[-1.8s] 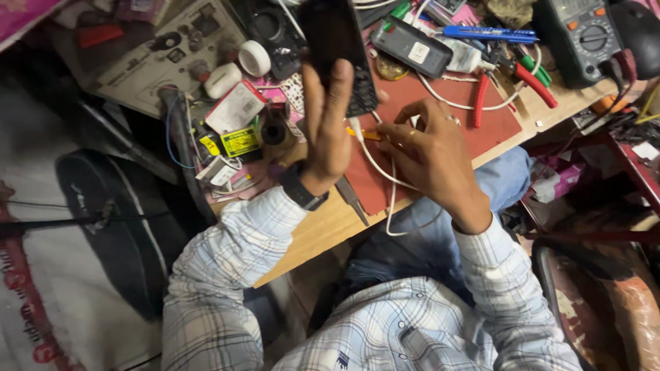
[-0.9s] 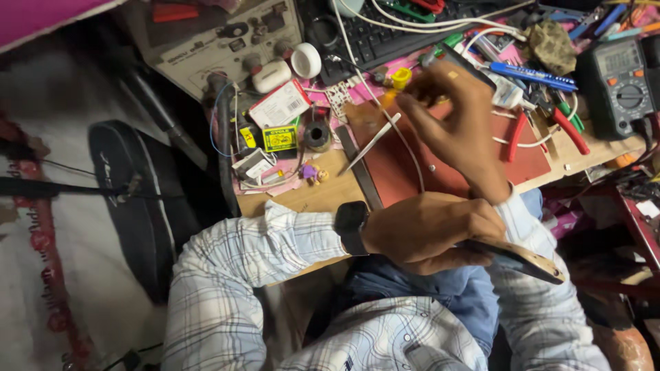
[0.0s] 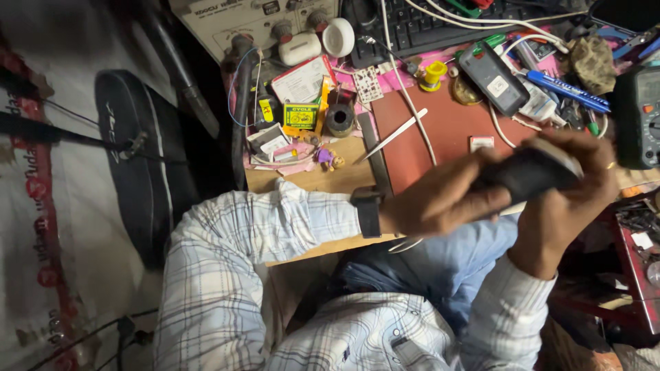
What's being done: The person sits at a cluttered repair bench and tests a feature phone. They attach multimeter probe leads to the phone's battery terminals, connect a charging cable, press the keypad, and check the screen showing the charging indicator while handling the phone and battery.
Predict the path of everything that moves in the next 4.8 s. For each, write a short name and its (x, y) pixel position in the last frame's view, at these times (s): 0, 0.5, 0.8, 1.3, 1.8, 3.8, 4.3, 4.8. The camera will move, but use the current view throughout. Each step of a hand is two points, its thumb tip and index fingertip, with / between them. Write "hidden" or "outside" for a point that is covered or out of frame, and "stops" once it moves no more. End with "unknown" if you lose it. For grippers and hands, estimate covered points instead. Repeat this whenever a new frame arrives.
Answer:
black feature phone: (524, 175) (484, 107) (485, 106) (477, 105) (478, 95) (504, 124) (506, 125) (501, 115)
white charging cable: (428, 147) (444, 225) (448, 220) (439, 216) (453, 212) (455, 237) (457, 238) (460, 233)
left hand: (501, 197)/(504, 177) (489, 119)/(485, 107) (489, 118)/(483, 110) (473, 111)/(470, 82) (481, 102)/(483, 89) (509, 131)/(500, 131) (509, 133)/(500, 132) (506, 124)/(503, 108)
right hand: (528, 143)/(552, 135) (528, 119)/(533, 109) (493, 128)/(507, 116) (527, 123)/(514, 119) (524, 165)/(535, 162) unknown

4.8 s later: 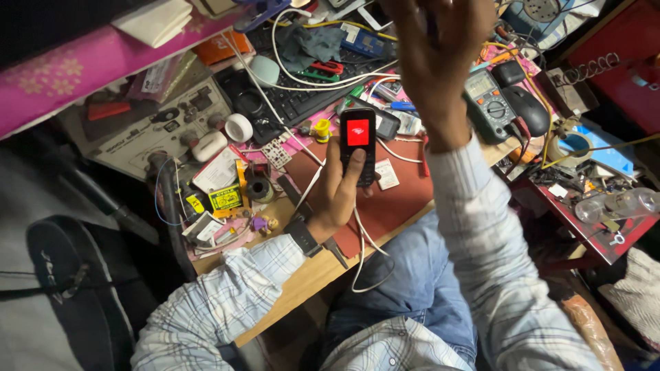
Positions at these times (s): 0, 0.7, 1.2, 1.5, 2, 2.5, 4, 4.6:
black feature phone: (358, 145) (374, 145) (396, 154) (398, 155) (412, 163) (414, 162) (388, 161) (412, 168)
white charging cable: (371, 242) (386, 240) (398, 244) (410, 245) (420, 257) (425, 260) (421, 278) (424, 261)
red and black multimeter leads: (518, 165) (518, 165) (518, 165) (518, 165) (518, 165) (518, 165) (511, 165) (498, 166)
left hand: (360, 151)/(361, 140) (378, 155)/(374, 147) (397, 165)/(394, 154) (405, 165)/(399, 158) (419, 172)/(411, 161) (424, 172)/(412, 151) (408, 173)/(393, 152) (422, 179)/(409, 150)

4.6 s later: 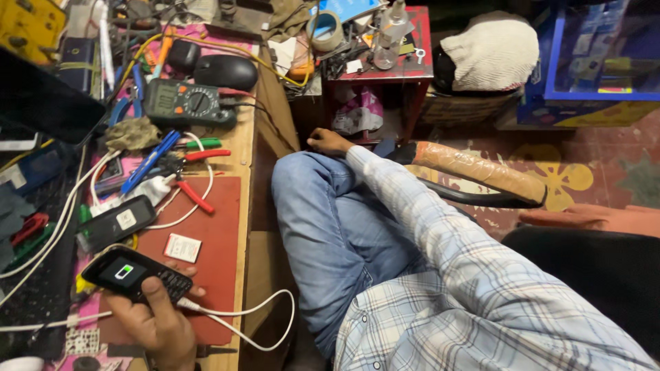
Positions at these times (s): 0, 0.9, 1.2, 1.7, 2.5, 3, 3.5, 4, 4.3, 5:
black feature phone: (137, 276) (117, 283) (116, 281) (149, 285) hidden hidden (130, 270) (128, 255) (123, 259) (100, 262)
white charging cable: (247, 311) (222, 314) (214, 313) (222, 316) (254, 311) (256, 297) (236, 299) (227, 288) (227, 292) (221, 300)
left hand: (151, 279)/(123, 261) (131, 286)/(104, 273) (134, 287)/(105, 276) (137, 273)/(128, 259) (153, 263)/(150, 251) (161, 255)/(161, 244) (134, 271)/(140, 261) (138, 259)/(139, 254) (133, 252)/(148, 258) (109, 267)/(102, 252)
right hand: (278, 132)/(284, 130) (310, 170)/(319, 175) (329, 214)/(336, 203) (347, 197)/(341, 184) (423, 186)/(424, 195) (426, 177)/(425, 185) (443, 75)/(440, 61) (437, 43)/(436, 31) (428, 40)/(438, 31) (463, 28)/(463, 15)

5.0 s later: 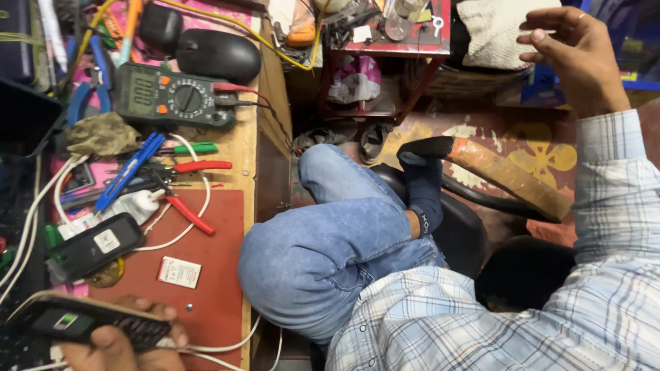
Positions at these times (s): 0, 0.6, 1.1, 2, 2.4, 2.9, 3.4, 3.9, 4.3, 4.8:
black feature phone: (88, 323) (66, 325) (10, 345) (34, 324) (31, 328) (18, 324) (24, 324) (25, 323) (30, 321) (47, 310)
white charging cable: (235, 346) (202, 348) outside (150, 370) outside outside outside outside outside (152, 368)
left hand: (101, 332)/(88, 304) (102, 326)/(65, 307) (40, 352)/(9, 334) (62, 332)/(33, 315) (53, 343)/(30, 322) (41, 345)/(18, 323) (41, 348)/(20, 322) (47, 345)/(23, 322) (50, 343)/(25, 321) (71, 332)/(39, 309)
right hand: (527, 32)/(528, 13) (79, 327)/(47, 296) (19, 347)/outside (48, 326)/(21, 316) (50, 329)/(19, 316) (50, 322)/(11, 306) (72, 315)/(11, 299) (58, 313)/(14, 302) (65, 311)/(19, 302) (75, 309)/(33, 299)

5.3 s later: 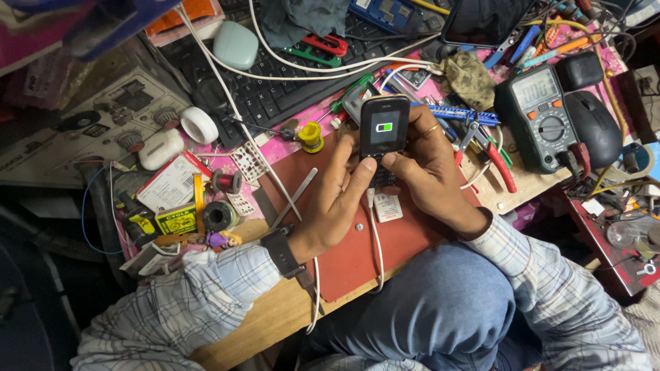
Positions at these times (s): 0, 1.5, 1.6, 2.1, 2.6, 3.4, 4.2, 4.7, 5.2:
right hand: (387, 158)/(392, 123) (397, 169)/(390, 121) stops

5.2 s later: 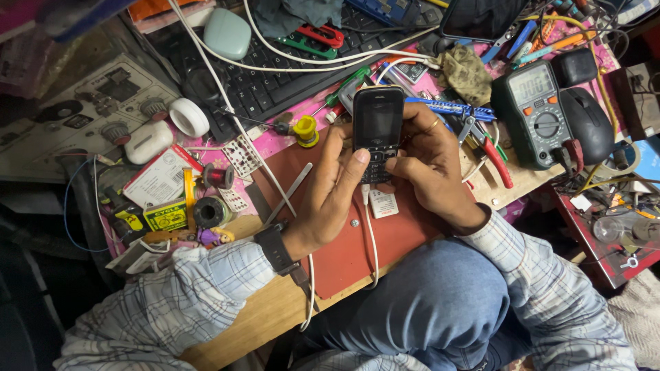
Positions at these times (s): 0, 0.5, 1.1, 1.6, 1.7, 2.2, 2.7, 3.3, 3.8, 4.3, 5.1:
black feature phone: (377, 134) (377, 134) (377, 135) (379, 136) (379, 136) (379, 136) (379, 136) (379, 137) (382, 139) (404, 159) (404, 160)
left hand: (362, 150)/(373, 129) (360, 151)/(372, 129) (364, 153)/(374, 130) (370, 157)/(374, 129) (371, 158)/(375, 130) (370, 157)/(375, 131) (369, 156)/(375, 129) (370, 157)/(376, 129) (372, 160)/(380, 133) (393, 178)/(397, 159) (390, 177)/(396, 161)
right hand: (392, 164)/(387, 117) (392, 164)/(386, 115) (389, 161)/(388, 117) (388, 151)/(388, 121) (388, 150)/(388, 121) (387, 148)/(387, 121) (386, 149)/(388, 120) (387, 147)/(388, 122) (389, 144)/(389, 121) (445, 115)/(425, 145) (454, 118)/(420, 120)

